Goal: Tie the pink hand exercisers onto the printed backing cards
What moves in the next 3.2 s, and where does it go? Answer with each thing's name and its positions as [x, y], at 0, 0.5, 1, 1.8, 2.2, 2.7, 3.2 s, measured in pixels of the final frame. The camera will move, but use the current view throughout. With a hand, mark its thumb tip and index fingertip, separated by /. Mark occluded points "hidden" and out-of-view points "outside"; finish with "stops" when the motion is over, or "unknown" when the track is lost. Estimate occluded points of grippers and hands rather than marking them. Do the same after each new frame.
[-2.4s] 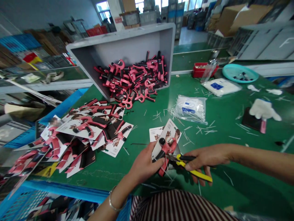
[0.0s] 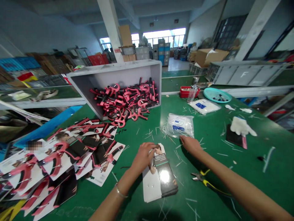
clear bag of white zip ties: [181, 125] [183, 116] [184, 113] [186, 116] [186, 117] [188, 119] [189, 130]
white zip tie offcuts: [158, 135] [168, 131] [199, 155] [231, 169] [208, 176] stops
left hand: [155, 149]/[158, 147] [163, 124]/[159, 119] [183, 126]/[184, 123] [249, 189]/[238, 165] [185, 131]/[185, 127] [176, 129]/[179, 125] [168, 135]/[172, 131]
right hand: [181, 138]/[180, 138] [184, 122]/[185, 118] [187, 121]/[185, 117] [188, 126]/[185, 122] [186, 129]/[183, 122] [184, 129]/[183, 129] [174, 143]/[174, 145]

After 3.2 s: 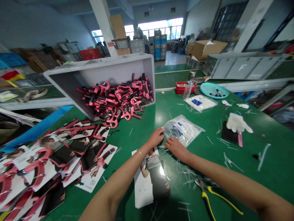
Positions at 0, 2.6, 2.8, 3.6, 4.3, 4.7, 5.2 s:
bunch of white zip ties: [169, 135] [159, 147] stops
printed backing card: [151, 177] [151, 177] [151, 177] [142, 177] [142, 183] [141, 188] [143, 187]
white zip tie: hidden [167, 145] [168, 153] [153, 167] [147, 176] [143, 177] [143, 179]
right hand: [168, 144]/[167, 145] [167, 143]/[168, 145] [167, 151]/[168, 152] [148, 169]/[148, 168] [144, 177]/[141, 179] [144, 177]/[141, 178] [143, 180]/[140, 181]

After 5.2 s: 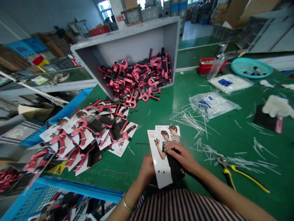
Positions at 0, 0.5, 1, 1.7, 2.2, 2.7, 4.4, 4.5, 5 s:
printed backing card: [165, 158] [165, 161] [166, 162] [167, 165] [168, 165] [166, 157] [174, 151] [176, 150] [174, 158]
white zip tie: hidden hidden hidden hidden hidden hidden hidden [170, 110] [179, 117]
left hand: [163, 162]/[163, 164] [161, 163]/[163, 165] [162, 165]/[164, 165] [167, 164]/[168, 161] [166, 163]/[168, 165] [160, 152]/[159, 144] [161, 141]/[160, 138] [162, 141]/[161, 138] [159, 142]/[161, 139]
right hand: [169, 151]/[165, 151] [169, 151]/[166, 152] [170, 151]/[167, 153] [172, 151]/[169, 152] [173, 151]/[170, 153] [171, 154]/[171, 156] unknown

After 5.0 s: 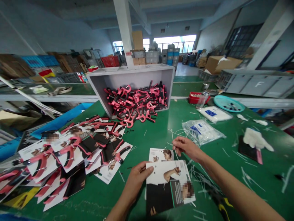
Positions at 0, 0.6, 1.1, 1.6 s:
printed backing card: [168, 188] [170, 190] [176, 198] [174, 203]
white zip tie: [174, 142] [165, 168] [173, 160] [169, 164]
left hand: [154, 167]/[156, 164] [158, 170]/[160, 165] [157, 173]/[157, 174] [153, 194]/[159, 195]
right hand: [174, 142]/[174, 145] [170, 171]/[167, 169] [168, 167]/[167, 168] [165, 168]/[167, 171]

